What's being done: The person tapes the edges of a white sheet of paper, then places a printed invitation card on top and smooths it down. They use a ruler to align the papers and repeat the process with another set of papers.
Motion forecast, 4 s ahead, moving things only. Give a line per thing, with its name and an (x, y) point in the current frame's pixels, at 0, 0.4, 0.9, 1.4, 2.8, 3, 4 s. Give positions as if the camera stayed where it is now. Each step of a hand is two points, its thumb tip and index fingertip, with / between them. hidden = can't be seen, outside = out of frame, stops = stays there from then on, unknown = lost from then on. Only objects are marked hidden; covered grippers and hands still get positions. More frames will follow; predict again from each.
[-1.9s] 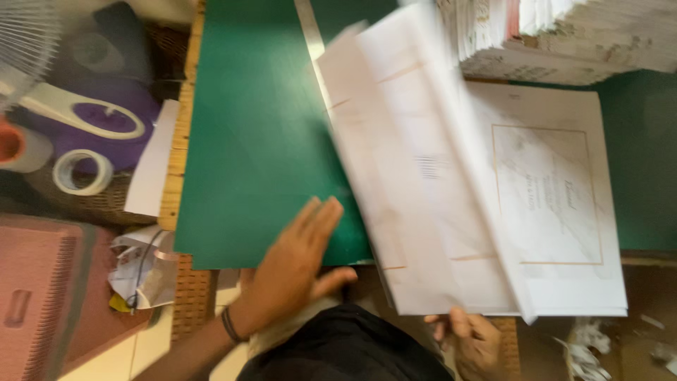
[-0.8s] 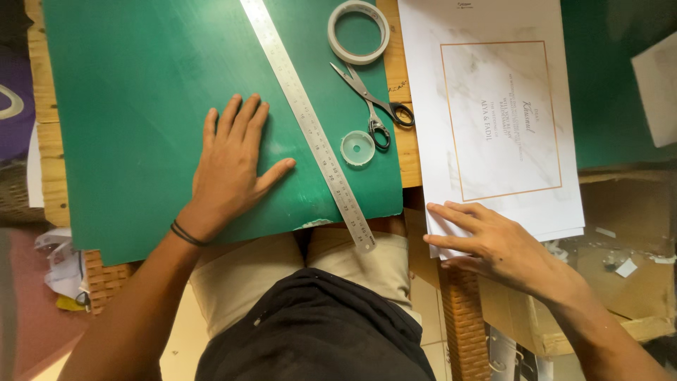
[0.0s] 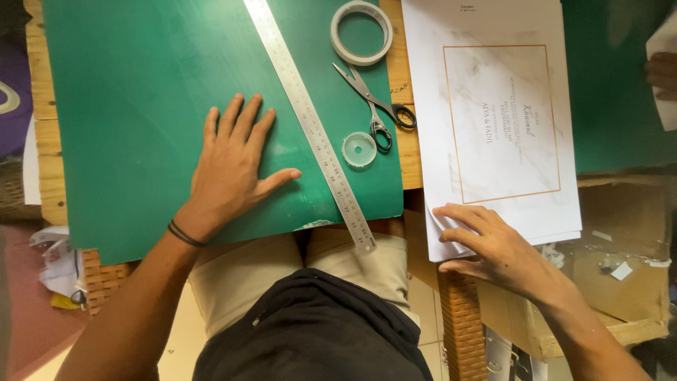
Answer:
white invitation sheets with gold frame print: (495, 125) (502, 130) (428, 241) (158, 256) (155, 240) (155, 243) (142, 201)
thin white tape roll: (361, 34) (361, 34) (361, 34) (361, 34) (336, 53) (264, 188) (339, 234)
small clear plastic cap: (359, 149) (359, 149) (364, 154) (368, 159) (386, 65) stops
left hand: (299, 174)/(267, 111) (295, 170)/(264, 108) (308, 226)/(326, 191) (1, 287)/(8, 273) outside outside (328, 215)/(340, 181)
right hand: (447, 271)/(443, 242) (481, 249)/(479, 211) (339, 300)/(329, 305) (373, 176)/(373, 170) (344, 103)/(349, 106) (307, 201)/(308, 199) (347, 264)/(340, 250)

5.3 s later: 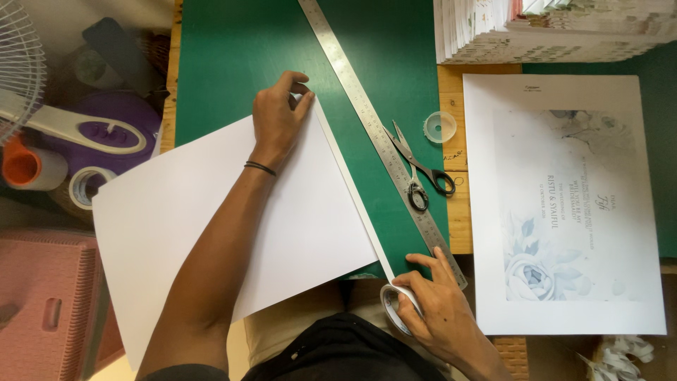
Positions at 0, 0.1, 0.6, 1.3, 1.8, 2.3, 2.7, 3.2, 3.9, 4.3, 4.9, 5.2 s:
white invitation sheets with gold frame print: (259, 222) (259, 222) (259, 222) (259, 222) (259, 222) (259, 222) (259, 222) (259, 222) (259, 222) (219, 237) (243, 229) (243, 229)
thin white tape roll: (400, 307) (400, 308) (396, 308) (395, 290) (400, 271) (400, 253) (400, 248) (394, 251) (401, 224) (390, 266) (392, 293) (393, 305)
black-handled scissors: (417, 167) (417, 167) (417, 167) (417, 167) (417, 167) (431, 196) (442, 237) (450, 196) (432, 186) stops
left hand: (312, 95)/(304, 82) (313, 94)/(302, 79) (315, 90)/(298, 75) (369, 282)/(392, 259) (377, 254)/(377, 249) (383, 234)/(378, 242) (383, 230)/(374, 239) (378, 232)/(375, 235) (383, 212)/(373, 204) (333, 241)/(327, 185) (313, 110)/(308, 93) (300, 92)/(294, 79)
right hand: (400, 298)/(397, 290) (400, 298)/(398, 289) (397, 298)/(393, 290) (397, 294)/(395, 282) (430, 196)/(440, 176) (447, 228)/(430, 184) (493, 233)/(451, 216) (485, 206)/(464, 176) (441, 224)/(411, 241) (390, 306)/(382, 291) (388, 316)/(394, 273) (397, 300)/(392, 279)

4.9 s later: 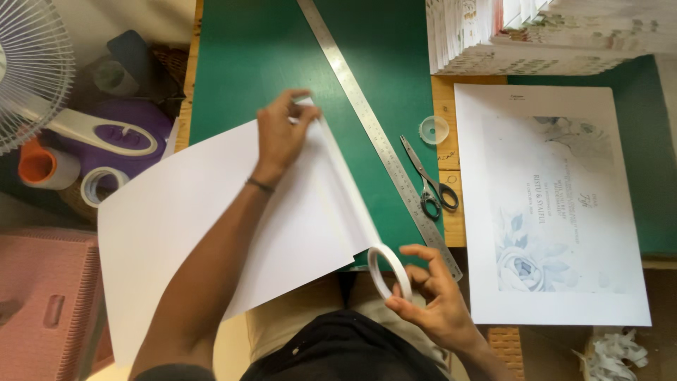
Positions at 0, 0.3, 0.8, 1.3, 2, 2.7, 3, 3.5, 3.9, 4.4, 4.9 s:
white invitation sheets with gold frame print: (259, 228) (259, 228) (259, 228) (259, 228) (259, 228) (259, 228) (259, 228) (259, 228) (259, 228) (259, 228) (247, 210)
thin white tape roll: (388, 275) (390, 287) (391, 286) (390, 286) (393, 291) (389, 273) (392, 249) (394, 247) (392, 256) (428, 131) (425, 128)
black-handled scissors: (427, 182) (427, 182) (427, 182) (427, 182) (427, 182) (433, 183) (433, 186) (419, 232) (422, 178) (408, 178) (408, 178)
left hand: (316, 110)/(311, 94) (305, 95)/(299, 84) (306, 99)/(296, 78) (307, 93)/(292, 76) (354, 221)/(375, 197) (374, 256)/(383, 242) (375, 237)/(369, 244) (381, 231)/(370, 237) (378, 235)/(376, 229) (361, 231)/(356, 215) (237, 230)/(250, 213)
right hand: (385, 298)/(391, 259) (393, 284)/(389, 266) (392, 278)/(389, 264) (390, 276)/(384, 266) (392, 278)/(387, 263) (437, 211)/(449, 184) (448, 211)/(450, 189) (463, 230)/(432, 215) (443, 207)/(448, 184) (422, 159)/(420, 150) (370, 215)/(372, 202)

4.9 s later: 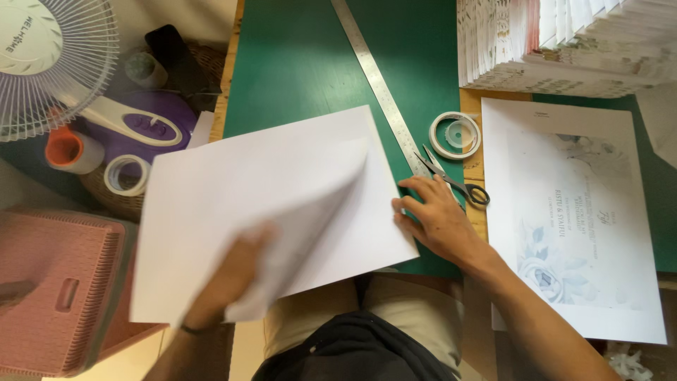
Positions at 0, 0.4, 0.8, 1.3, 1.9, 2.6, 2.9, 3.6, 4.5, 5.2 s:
white invitation sheets with gold frame print: (270, 206) (289, 197) (291, 236) (375, 178) (387, 240) (363, 245) (338, 225) (335, 220) stops
left hand: (269, 225)/(278, 209) (173, 268)/(186, 268) (156, 334)/(164, 337) (233, 169)/(205, 122) (193, 184)/(207, 162) (118, 162)/(161, 191) (158, 124)/(179, 118) (252, 118)/(245, 129) (277, 144)/(259, 117) (267, 155)/(254, 133)
right hand: (396, 219)/(398, 207) (419, 323)/(414, 334) (359, 273)/(343, 272) (486, 191)/(479, 168) (659, 183)/(615, 155) (635, 200)/(577, 182) (533, 118)/(523, 158) (303, 102)/(299, 96) (329, 124)/(331, 116) (269, 138)/(259, 128)

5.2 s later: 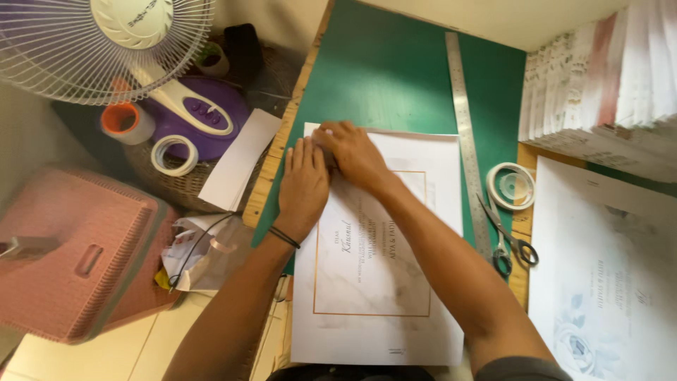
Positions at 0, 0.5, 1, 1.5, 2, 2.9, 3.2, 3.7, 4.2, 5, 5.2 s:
white invitation sheets with gold frame print: (372, 243) (367, 237) (367, 237) (368, 239) (373, 240) (371, 236) (371, 236) (367, 235) (371, 236) (361, 202) (359, 251)
left hand: (322, 167)/(314, 144) (335, 170)/(315, 143) (336, 172)/(315, 143) (336, 170)/(314, 139) (340, 173)/(318, 147) (336, 151)/(318, 125) (340, 154)/(328, 126) (330, 153)/(329, 121) (332, 158)/(305, 122) (301, 142)/(309, 145) (303, 150)/(298, 136)
right hand: (330, 153)/(322, 141) (311, 122)/(309, 108) (310, 121)/(318, 117) (315, 127)/(318, 125) (385, 178)/(384, 168) (580, 242)/(601, 224) (374, 146)/(377, 117) (362, 145)/(364, 137) (395, 166)/(412, 159) (387, 307)/(369, 281) (388, 367)/(361, 328)

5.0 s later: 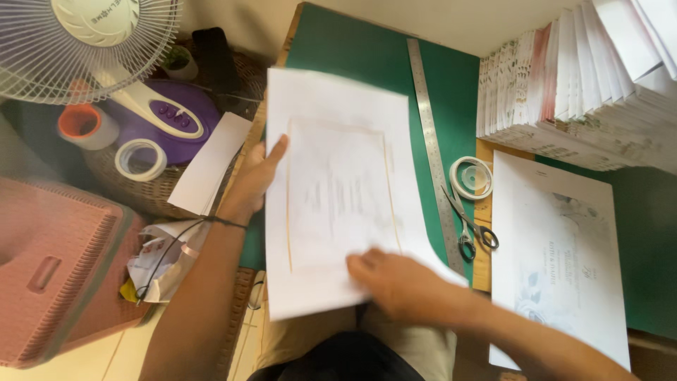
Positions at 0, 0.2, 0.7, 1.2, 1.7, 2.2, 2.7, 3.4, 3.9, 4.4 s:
white invitation sheets with gold frame print: (344, 196) (344, 242) (355, 231) (357, 234) (355, 238) (353, 237) (352, 236) (360, 234) stops
left hand: (285, 139)/(292, 143) (287, 147)/(281, 134) (302, 143)/(292, 140) (333, 136)/(333, 120) (300, 163)/(282, 134) (305, 166)/(283, 135) (309, 168)/(279, 132) (313, 167)/(278, 131) (314, 163)/(285, 124) (316, 150)/(290, 119)
right hand: (373, 293)/(355, 270) (377, 349)/(349, 315) (349, 121)/(346, 114) (346, 139)/(343, 135) (401, 143)/(408, 149) (311, 160)/(296, 137) (292, 120)/(293, 117) (313, 130)/(315, 127) (540, 243)/(546, 236) (455, 180)/(457, 165)

